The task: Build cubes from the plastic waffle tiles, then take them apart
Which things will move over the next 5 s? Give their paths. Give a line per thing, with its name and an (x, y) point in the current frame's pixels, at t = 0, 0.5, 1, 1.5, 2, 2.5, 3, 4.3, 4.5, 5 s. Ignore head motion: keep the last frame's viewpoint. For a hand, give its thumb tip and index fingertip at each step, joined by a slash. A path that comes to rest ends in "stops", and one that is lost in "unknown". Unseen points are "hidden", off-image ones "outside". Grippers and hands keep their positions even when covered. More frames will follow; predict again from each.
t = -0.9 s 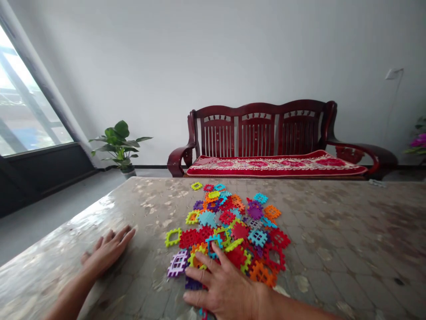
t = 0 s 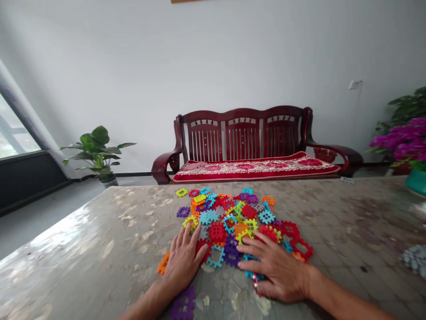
pile of colorful plastic waffle tiles: (232, 229) (229, 230) (230, 230) (239, 235) (239, 240) (241, 240) (239, 240) (244, 241) stops
orange window waffle tile: (164, 264) (179, 266) stops
left hand: (205, 245)/(200, 225) (192, 193)/(190, 188) (209, 194)/(210, 192) unknown
right hand: (261, 294)/(240, 268) (262, 223)/(257, 210) (259, 227)/(255, 216) (283, 204)/(273, 210) (295, 203)/(284, 205) (295, 203)/(285, 205) (288, 206)/(280, 207) (275, 222)/(281, 216) (273, 222)/(277, 217) (269, 227)/(266, 216)

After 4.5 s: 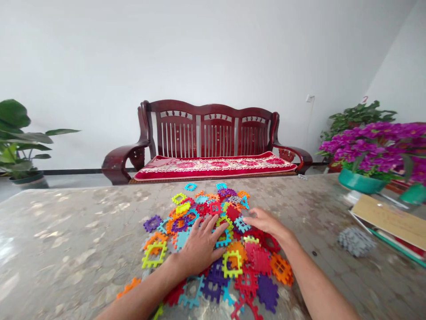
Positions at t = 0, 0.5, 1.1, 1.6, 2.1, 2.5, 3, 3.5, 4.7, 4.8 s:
pile of colorful plastic waffle tiles: (215, 242) (214, 243) (216, 242) (215, 243) (217, 242) (216, 242) (215, 246) (208, 251) (207, 237) (207, 237)
left hand: (225, 250)/(229, 225) (219, 242)/(227, 222) (198, 218)/(201, 200) (228, 291)/(237, 239) (230, 277)/(233, 237) (223, 256)/(229, 231) (207, 215)/(206, 200) (160, 267)/(170, 223) (153, 293)/(164, 252) (157, 306)/(169, 255)
right hand: (244, 220)/(248, 214) (241, 226)/(238, 214) (239, 207)/(238, 199) (248, 235)/(248, 223) (242, 247)/(236, 224) (237, 235)/(230, 223) (235, 215)/(231, 202) (229, 267)/(220, 223) (186, 223)/(179, 218) (189, 214)/(186, 204)

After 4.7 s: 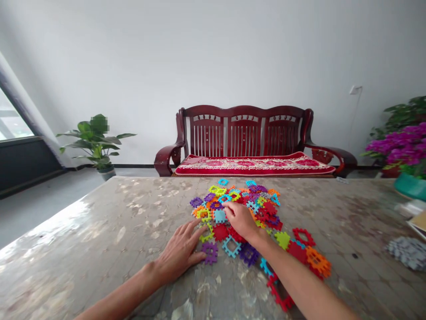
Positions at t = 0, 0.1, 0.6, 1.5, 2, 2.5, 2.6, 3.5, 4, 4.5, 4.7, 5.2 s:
pile of colorful plastic waffle tiles: (243, 222) (242, 222) (241, 219) (244, 223) (244, 221) (244, 219) (244, 219) (241, 215) (241, 214) (240, 214) (240, 212) (238, 208)
left hand: (205, 255)/(209, 228) (208, 265)/(213, 231) (211, 250)/(216, 240) (208, 215)/(210, 208) (254, 283)/(257, 235) (293, 283)/(283, 236) (293, 279)/(285, 236) (253, 205)/(251, 209) (242, 242)/(242, 224) (242, 263)/(249, 236) (244, 258)/(249, 236) (234, 228)/(240, 225)
right hand: (225, 209)/(219, 204) (228, 202)/(224, 194) (237, 260)/(231, 225) (246, 200)/(248, 195) (299, 229)/(297, 217) (294, 237)/(291, 223) (293, 233)/(292, 219) (262, 186)/(258, 185) (280, 225)/(275, 206) (282, 251)/(270, 221) (282, 249)/(270, 225) (272, 226)/(265, 209)

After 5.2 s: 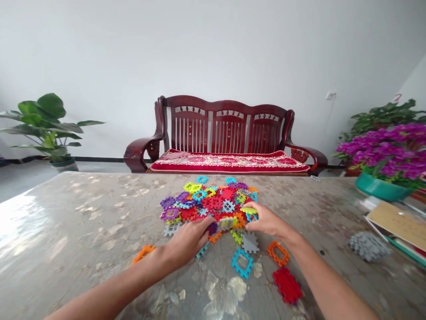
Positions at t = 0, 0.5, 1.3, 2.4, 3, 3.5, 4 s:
orange window waffle tile: (143, 255) (143, 255) (153, 248) hidden hidden hidden hidden
left hand: (207, 232)/(215, 228) (187, 206)/(188, 197) (149, 261)/(154, 246) (191, 202)/(189, 195) (200, 256)/(197, 241) (209, 231)/(205, 232) (204, 207)/(204, 195)
right hand: (248, 228)/(243, 210) (238, 209)/(239, 196) (235, 226)/(239, 215) (240, 208)/(243, 200) (244, 257)/(244, 238) (251, 241)/(244, 235) (244, 206)/(241, 191)

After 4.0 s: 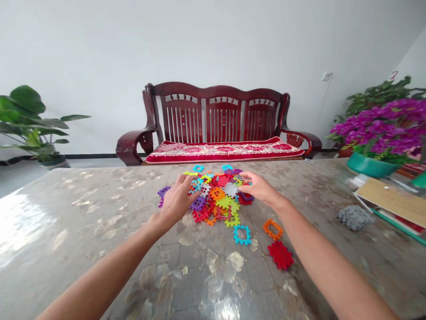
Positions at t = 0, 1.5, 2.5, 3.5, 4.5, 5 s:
pile of colorful plastic waffle tiles: (213, 196) (213, 196) (210, 207) stops
light blue frame waffle tile: (242, 235) (205, 191) hidden hidden hidden hidden
solid red waffle tile: (280, 255) (230, 185) hidden hidden hidden hidden
solid purple waffle tile: hidden (272, 246) (272, 246) (272, 246) (260, 224) (261, 227)
left hand: (200, 193)/(200, 181) (207, 190)/(205, 186) (188, 169)/(192, 171) (182, 183)/(185, 181) (177, 185)/(180, 182) (178, 187)/(179, 183)
right hand: (240, 189)/(236, 176) (227, 181)/(226, 177) (236, 164)/(231, 169) (238, 177)/(239, 175) (251, 211)/(251, 202) (248, 211)/(247, 197)

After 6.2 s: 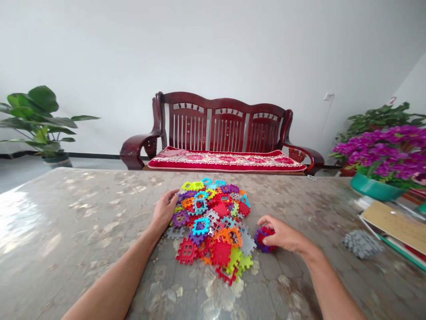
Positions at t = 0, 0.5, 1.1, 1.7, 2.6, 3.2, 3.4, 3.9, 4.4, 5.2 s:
pile of colorful plastic waffle tiles: (213, 223) (212, 222) (213, 222) (212, 222) (213, 219) (205, 214) (204, 215) (205, 214) stops
left hand: (177, 195)/(179, 191) (181, 197)/(184, 190) (226, 284)/(229, 228) (232, 264)/(230, 224) (240, 247)/(237, 206) (200, 202)/(202, 184) (194, 201)/(199, 194) (193, 209)/(197, 195) (195, 264)/(203, 222) (200, 251)/(211, 225)
right hand: (267, 242)/(260, 228) (234, 193)/(234, 190) (238, 233)/(244, 233) (232, 226)/(231, 224) (234, 216)/(233, 208) (203, 189)/(205, 185) (213, 190)/(212, 184) (226, 204)/(222, 195) (216, 264)/(217, 225) (211, 250)/(208, 231)

